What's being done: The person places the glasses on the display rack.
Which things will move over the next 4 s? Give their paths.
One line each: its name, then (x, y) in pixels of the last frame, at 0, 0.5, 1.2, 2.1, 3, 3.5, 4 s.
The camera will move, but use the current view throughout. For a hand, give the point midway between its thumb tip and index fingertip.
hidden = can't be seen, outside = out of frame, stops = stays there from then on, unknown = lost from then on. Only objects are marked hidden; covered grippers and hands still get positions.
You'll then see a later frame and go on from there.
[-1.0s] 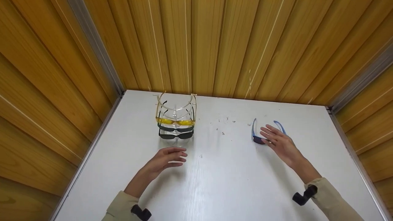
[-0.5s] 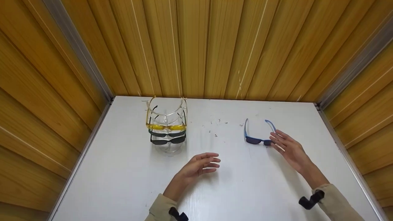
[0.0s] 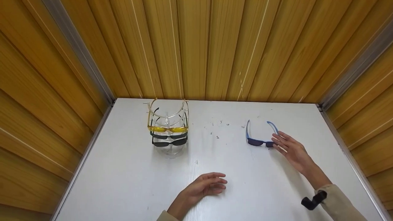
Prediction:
blue-framed sunglasses: (263, 141) (263, 141) (263, 141) (263, 141) (262, 151) (256, 149) (246, 142)
left hand: (226, 180) (235, 175) (245, 160) (249, 139) (250, 141) (241, 140) (228, 133)
right hand: (284, 138) (286, 138) (293, 140) (289, 139) (285, 148) (279, 143) (270, 135)

